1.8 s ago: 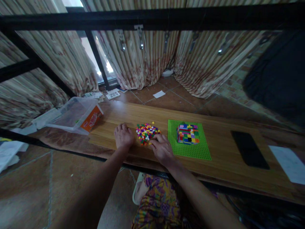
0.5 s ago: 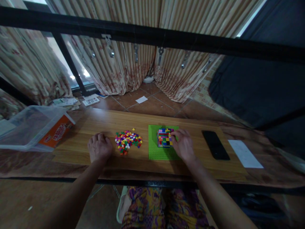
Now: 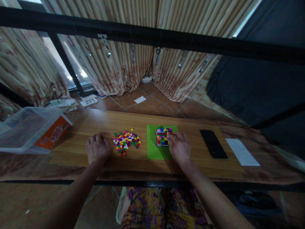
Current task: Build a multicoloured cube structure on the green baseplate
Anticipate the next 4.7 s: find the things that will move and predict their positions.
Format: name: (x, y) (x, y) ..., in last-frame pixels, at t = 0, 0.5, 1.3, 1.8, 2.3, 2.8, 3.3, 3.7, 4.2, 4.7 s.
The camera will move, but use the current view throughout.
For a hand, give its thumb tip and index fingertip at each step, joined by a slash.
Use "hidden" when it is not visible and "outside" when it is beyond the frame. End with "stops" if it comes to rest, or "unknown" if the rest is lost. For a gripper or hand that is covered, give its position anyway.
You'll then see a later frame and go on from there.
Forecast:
small toy brick: hidden hidden hidden hidden hidden hidden (135, 147) (156, 143) (168, 134) (167, 134)
right hand: (172, 138)/(166, 137) (171, 137)/(166, 134) (179, 140)/(174, 131) (152, 163)/(146, 160) (138, 156)/(134, 155) (143, 148)/(139, 147) (136, 149)/(133, 152) (157, 144)/(154, 144) (170, 134)/(168, 135) (169, 134)/(167, 136)

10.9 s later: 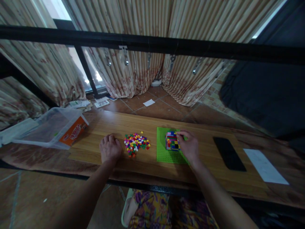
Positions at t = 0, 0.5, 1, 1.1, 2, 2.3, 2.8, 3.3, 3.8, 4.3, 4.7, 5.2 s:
small toy brick: hidden hidden hidden (147, 145) (149, 141) (169, 138) (175, 134) (174, 132) (175, 134) (176, 133) (176, 132) hidden
right hand: (179, 134)/(177, 135) (155, 158)/(151, 158) (150, 145)/(145, 144) (150, 146)/(145, 145) (152, 142)/(148, 143) (171, 140)/(168, 139) (177, 136)/(170, 133) (179, 137)/(172, 130) (175, 134)/(176, 132) (176, 134)/(176, 132) (175, 134)/(175, 132) (168, 146)/(164, 145)

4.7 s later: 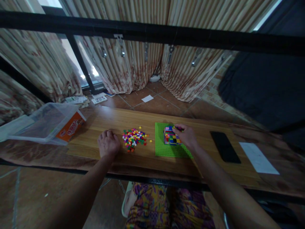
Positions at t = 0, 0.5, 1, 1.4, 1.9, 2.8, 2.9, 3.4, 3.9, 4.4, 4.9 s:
small toy brick: hidden hidden (143, 145) (146, 143) (173, 129) (171, 127) (171, 127) (173, 126) hidden hidden hidden
small yellow brick: (151, 141) (151, 141) (151, 141) (151, 141) (151, 141) (151, 141) (151, 141) (151, 141) (151, 141) (150, 141) (165, 137)
right hand: (173, 129)/(173, 127) (165, 140)/(161, 139) (145, 146)/(143, 147) (148, 144)/(144, 145) (175, 129)/(171, 129) (172, 128)/(171, 129) (172, 128)/(172, 128) (173, 127)/(174, 128) (157, 145)/(154, 146) (151, 142)/(148, 143) (166, 139)/(163, 138)

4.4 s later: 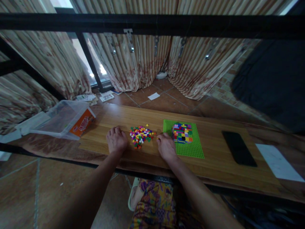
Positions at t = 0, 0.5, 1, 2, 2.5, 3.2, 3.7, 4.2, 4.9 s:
small yellow brick: (158, 139) (174, 135) (182, 127) hidden hidden hidden hidden hidden hidden
left hand: (122, 132)/(121, 129) (122, 132)/(120, 129) (122, 132)/(120, 129) (122, 131)/(120, 129) (122, 132)/(120, 129) (121, 131)/(120, 129) (125, 146)/(124, 143) (133, 154)/(134, 148) (143, 147)/(144, 143)
right hand: (158, 139)/(155, 141) (175, 137)/(171, 136) (184, 128)/(181, 129) (182, 130)/(179, 133) (182, 130)/(178, 132) (192, 150)/(193, 143) (194, 157)/(191, 150) (198, 155)/(194, 152) (204, 146)/(200, 145)

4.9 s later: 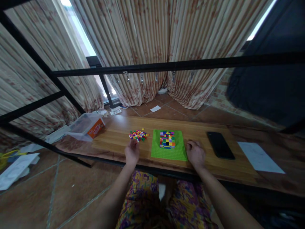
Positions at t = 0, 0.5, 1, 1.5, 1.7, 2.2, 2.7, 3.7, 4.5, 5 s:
small dark green brick: (133, 141) (160, 136) (161, 135) (163, 134) (163, 134) (164, 135) (161, 132) (162, 133) (165, 133) hidden
left hand: (137, 144)/(138, 142) (159, 136)/(162, 134) (160, 135)/(163, 135) (162, 135)/(165, 135) (163, 135)/(166, 135) (163, 134)/(166, 135) (161, 134)/(162, 130) (163, 133)/(164, 131) (165, 132)/(163, 130) (169, 134)/(168, 128)

